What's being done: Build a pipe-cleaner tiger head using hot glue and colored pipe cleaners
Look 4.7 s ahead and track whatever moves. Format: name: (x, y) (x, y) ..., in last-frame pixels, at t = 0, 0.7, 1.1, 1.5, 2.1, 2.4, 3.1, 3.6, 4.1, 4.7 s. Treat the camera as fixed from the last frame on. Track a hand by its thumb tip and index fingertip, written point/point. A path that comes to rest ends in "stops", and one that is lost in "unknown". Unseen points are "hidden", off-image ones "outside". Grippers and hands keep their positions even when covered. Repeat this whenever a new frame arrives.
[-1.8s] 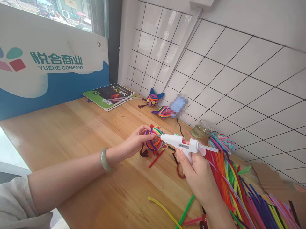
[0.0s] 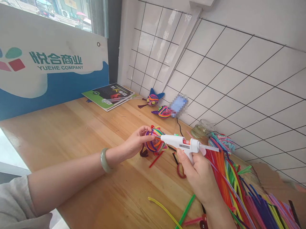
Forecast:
white hot glue gun: (183, 144) (186, 143) (189, 141) (187, 141) (189, 144) (166, 165) (153, 171) stops
left hand: (156, 136)/(151, 132) (153, 135)/(151, 131) (153, 132)/(149, 132) (154, 134)/(149, 131) (153, 133)/(147, 129) (153, 134)/(146, 126) (155, 136)/(148, 126) (162, 147)/(155, 134) (163, 149)/(157, 135) (161, 144)/(158, 135)
right hand: (179, 150)/(176, 144) (182, 147)/(180, 156) (187, 145)/(182, 151) (186, 145)/(182, 152) (192, 145)/(183, 151) (170, 160)/(170, 172) (158, 159)/(162, 168) (164, 148)/(166, 150) stops

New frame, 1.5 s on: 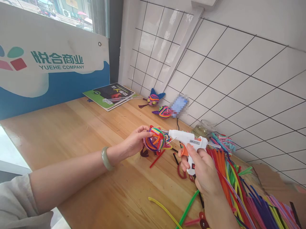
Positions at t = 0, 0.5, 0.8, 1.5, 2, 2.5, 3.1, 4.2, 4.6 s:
white hot glue gun: (188, 141) (190, 144) (167, 165) (154, 171) stops
left hand: (155, 134)/(150, 131) (154, 133)/(148, 129) (154, 134)/(147, 126) (156, 136)/(149, 126) (163, 147)/(156, 134) (164, 149)/(158, 135) (162, 143)/(159, 135) (164, 149)/(159, 136) (163, 148)/(159, 135)
right hand: (187, 146)/(183, 152) (193, 145)/(184, 151) (170, 160)/(171, 172) (159, 159)/(162, 168) (165, 148)/(167, 150) stops

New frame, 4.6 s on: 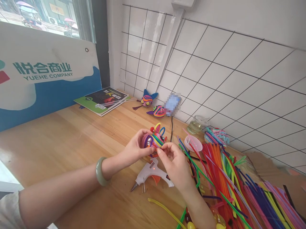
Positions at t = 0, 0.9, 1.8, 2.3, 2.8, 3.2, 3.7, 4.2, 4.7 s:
left hand: (157, 148)/(152, 135) (154, 141)/(148, 130) (157, 147)/(151, 134) (150, 136)/(147, 129) (153, 141)/(148, 130) (148, 133)/(148, 129) (151, 135)/(148, 130) (153, 138)/(147, 130) (152, 138)/(146, 129)
right hand: (159, 149)/(161, 150) (167, 162)/(166, 166) (167, 147)/(166, 151) (166, 149)/(163, 140) (163, 153)/(152, 141) (166, 153)/(155, 141) (165, 153)/(155, 141) stops

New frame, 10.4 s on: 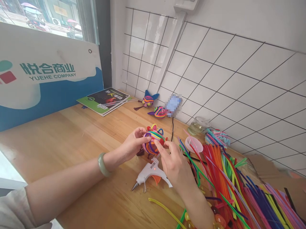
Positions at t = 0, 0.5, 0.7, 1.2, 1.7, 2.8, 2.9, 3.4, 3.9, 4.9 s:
multicolored pipe-cleaner tiger head with pink and yellow ears: (153, 141) (152, 142) (152, 142) (152, 142) (151, 139) (155, 134) (156, 134) (158, 135) (164, 135) (158, 135)
left hand: (151, 138)/(146, 133) (153, 137)/(148, 133) (153, 137)/(148, 133) (151, 135)/(147, 133) (146, 127)/(154, 129) (148, 133)/(147, 118) (148, 134)/(148, 118) (151, 136)/(151, 120) (153, 136)/(142, 122) (157, 142)/(144, 122)
right hand: (167, 154)/(155, 141) (165, 155)/(153, 141) (164, 154)/(153, 141) (164, 153)/(160, 136) (173, 152)/(173, 139) (160, 147)/(177, 134) (161, 146)/(179, 134) (165, 145)/(173, 132) (167, 143)/(173, 131) (157, 146)/(175, 131)

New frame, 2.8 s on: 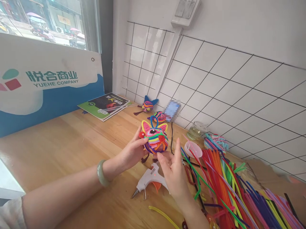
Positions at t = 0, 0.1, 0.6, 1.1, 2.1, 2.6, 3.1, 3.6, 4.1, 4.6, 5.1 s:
multicolored pipe-cleaner tiger head with pink and yellow ears: (155, 139) (156, 140) (158, 140) (164, 141) (158, 140) (147, 129) (140, 122) (140, 123) (142, 126) (144, 129) (144, 129)
light pink pipe cleaner: hidden hidden hidden hidden hidden hidden hidden hidden (208, 158) (220, 161) (218, 164)
left hand: (148, 138)/(147, 124) (149, 139)/(148, 123) (151, 142)/(151, 125) (153, 141)/(142, 128) (157, 147)/(144, 127) (145, 131)/(139, 121) (138, 123)/(131, 112) (138, 124)/(134, 115) (139, 126)/(138, 118) (141, 128)/(138, 119) (143, 130)/(139, 121)
right hand: (160, 152)/(176, 139) (161, 151)/(178, 139) (165, 151)/(173, 137) (167, 149)/(172, 136) (158, 151)/(174, 136) (179, 145)/(186, 136) (211, 145)/(211, 140) (203, 157)/(201, 159) (202, 152)/(199, 150) (212, 146)/(216, 138) (221, 145)/(209, 141)

